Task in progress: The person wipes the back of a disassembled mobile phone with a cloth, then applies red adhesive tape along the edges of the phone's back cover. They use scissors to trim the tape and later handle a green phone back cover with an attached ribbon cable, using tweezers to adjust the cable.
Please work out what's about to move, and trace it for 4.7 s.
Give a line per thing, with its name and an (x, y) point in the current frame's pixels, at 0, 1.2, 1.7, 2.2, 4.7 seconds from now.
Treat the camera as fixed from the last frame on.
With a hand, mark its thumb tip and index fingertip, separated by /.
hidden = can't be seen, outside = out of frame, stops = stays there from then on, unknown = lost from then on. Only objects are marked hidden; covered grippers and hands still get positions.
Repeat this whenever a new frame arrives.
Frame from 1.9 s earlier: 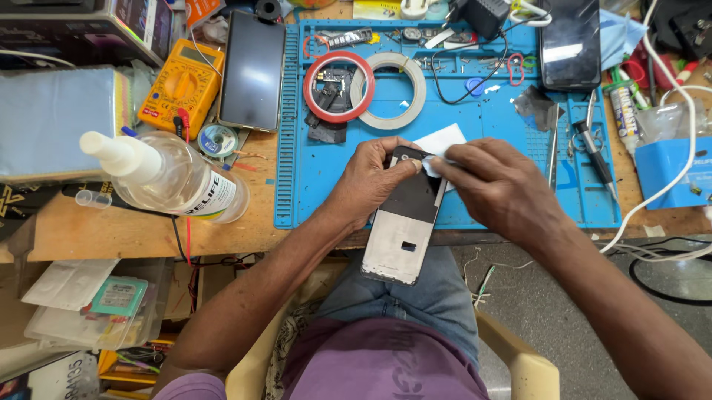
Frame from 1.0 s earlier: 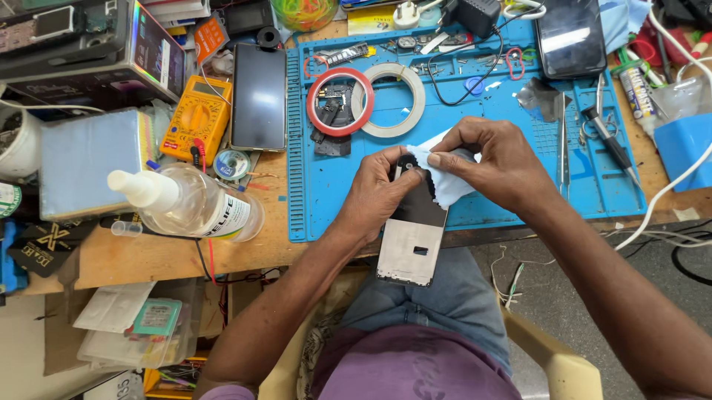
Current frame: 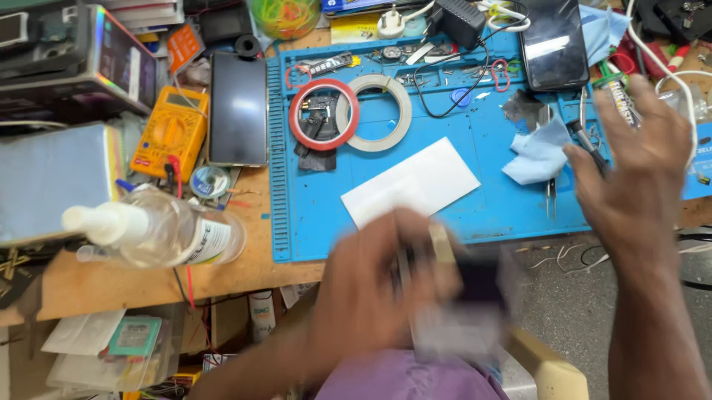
black and silver phone frame: (462, 300) (315, 165) (346, 118) (417, 129) (437, 114)
white paper sheet: (409, 186) (423, 148) (433, 131) (430, 125) (430, 125)
left hand: (439, 269)/(430, 246) (261, 197)/(231, 166) (288, 170)/(244, 132) (366, 153)/(342, 100) (386, 94)/(390, 104)
right hand: (573, 147)/(594, 102) (442, 182)/(437, 166) (449, 156)/(454, 150) (470, 170)/(469, 94) (432, 181)/(423, 179)

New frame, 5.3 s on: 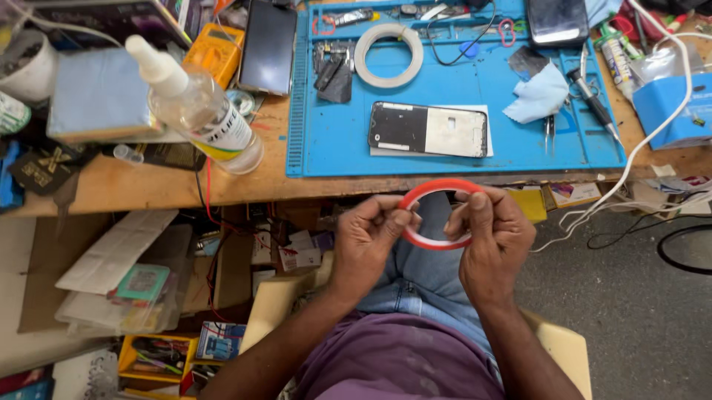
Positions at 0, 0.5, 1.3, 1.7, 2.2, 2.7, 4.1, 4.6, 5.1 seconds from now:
red tape roll: (442, 213) (422, 225) (394, 225) (388, 236) (388, 236) (374, 228) (361, 224) (384, 248) (371, 235)
left hand: (400, 231)/(408, 223) (406, 217)/(413, 218) (355, 207)/(372, 207) (334, 217)/(359, 219) (332, 230)/(361, 229) (311, 223)/(340, 234) (299, 216)/(330, 222) (372, 232)/(380, 229) (311, 219)/(332, 214)
right hand: (476, 197)/(460, 199) (444, 203)/(432, 208) (419, 236)/(411, 245) (412, 246)/(395, 252) (410, 255)/(392, 257) (375, 264)/(373, 268) (401, 269)/(402, 244) (404, 252)/(406, 241) (403, 258)/(406, 231)

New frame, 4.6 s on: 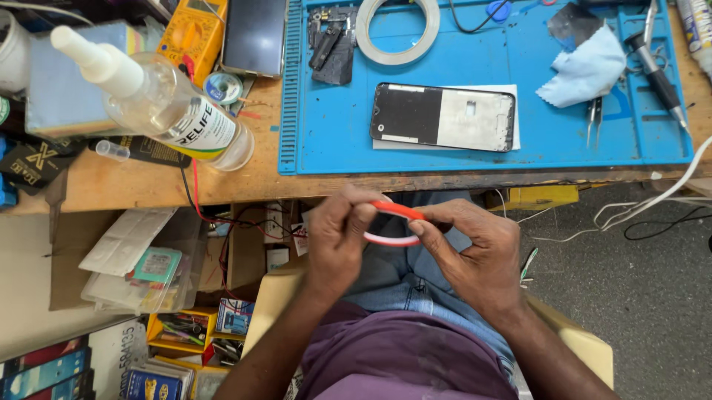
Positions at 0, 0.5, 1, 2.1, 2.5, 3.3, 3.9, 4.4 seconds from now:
red tape roll: (392, 223) (378, 209) (391, 218) (408, 216) (404, 225) (385, 233) stops
left hand: (379, 205)/(389, 202) (312, 192)/(335, 186) (368, 205)/(374, 196) (375, 246)/(387, 244) (347, 229)/(361, 231) (368, 227)/(370, 216) stops
right hand: (415, 227)/(418, 216) (414, 233)/(418, 204) (415, 229)/(418, 210) (431, 254)/(424, 253) (422, 248)/(422, 247) (416, 241)/(419, 226) (424, 241)/(424, 220) (416, 237)/(416, 224)

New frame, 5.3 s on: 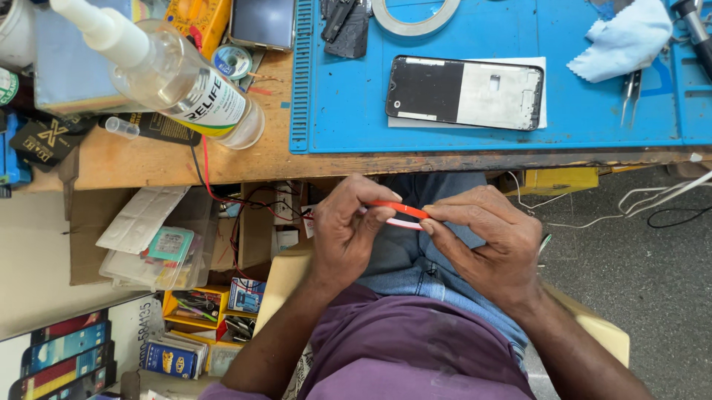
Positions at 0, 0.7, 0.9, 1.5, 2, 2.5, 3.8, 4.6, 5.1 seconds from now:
red tape roll: (397, 216) (403, 199) (405, 200) (392, 213) (397, 221) (400, 229) (383, 172) (408, 125) (425, 93)
left hand: (402, 213)/(401, 201) (396, 205)/(390, 190) (394, 207)/(378, 191) (424, 245)/(386, 173) (404, 239)/(398, 205) (393, 217)/(403, 206) (388, 201)/(384, 169) (385, 128)/(410, 110) (418, 113)/(435, 93)
right hand: (429, 223)/(434, 211) (444, 195)/(444, 185) (447, 193)/(443, 181) (441, 220)/(441, 202) (434, 234)/(437, 219) (431, 237)/(436, 222) (408, 177)/(411, 167) (500, 119)/(484, 103) (521, 85)/(512, 88)

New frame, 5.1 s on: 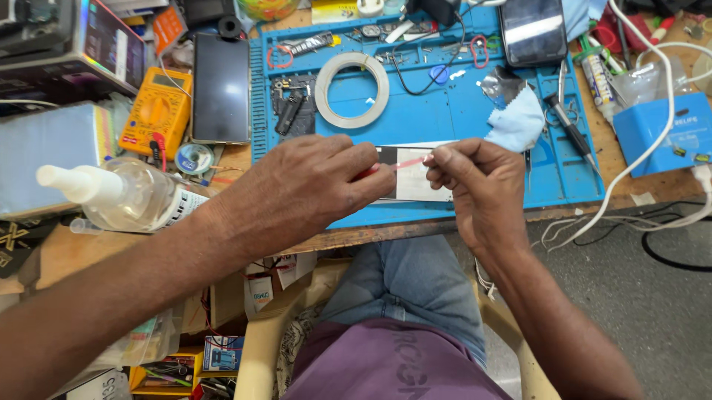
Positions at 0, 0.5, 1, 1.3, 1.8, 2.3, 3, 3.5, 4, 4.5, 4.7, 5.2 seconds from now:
red tape roll: (365, 171) (334, 141) (294, 102) (289, 103) hidden hidden hidden hidden hidden hidden hidden hidden
left hand: (361, 187)/(372, 171) (382, 178)/(384, 163) (374, 179)/(382, 170) (368, 179)/(376, 170) (362, 180)/(369, 164) (341, 151)/(357, 148) (340, 140)/(342, 150) (336, 146)/(340, 152) (341, 150)/(342, 153) stops
right hand: (444, 152)/(438, 153) (458, 132)/(452, 135) (449, 134)/(441, 141) (427, 155)/(432, 140) (426, 157)/(431, 134) (443, 149)/(446, 130) (444, 150)/(445, 133) stops

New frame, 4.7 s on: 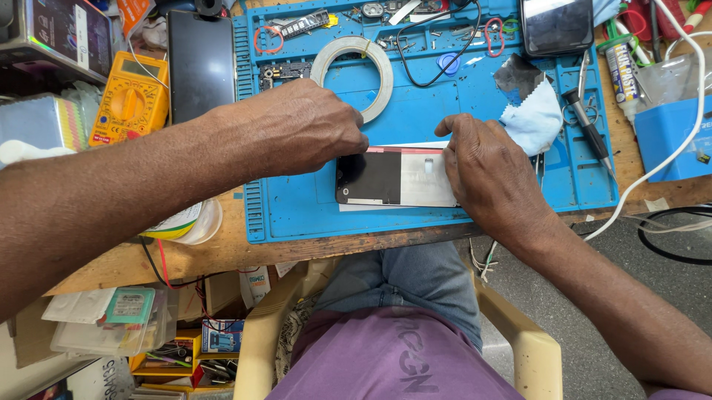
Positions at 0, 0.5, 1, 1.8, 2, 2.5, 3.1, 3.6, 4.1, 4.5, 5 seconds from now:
left hand: (340, 142)/(337, 145) (341, 141)/(340, 148) (343, 143)/(337, 144) (336, 144)/(330, 145) (339, 144)/(334, 144) (337, 148)/(328, 146) (342, 183)/(326, 159) (345, 176)/(335, 158) stops
right hand: (447, 153)/(449, 132) (447, 147)/(447, 129) (450, 148)/(449, 128) (448, 147)/(447, 127) (449, 148)/(446, 126) (448, 147)/(446, 127) (447, 142)/(445, 121) (449, 145)/(446, 120) (449, 144)/(448, 117) stops

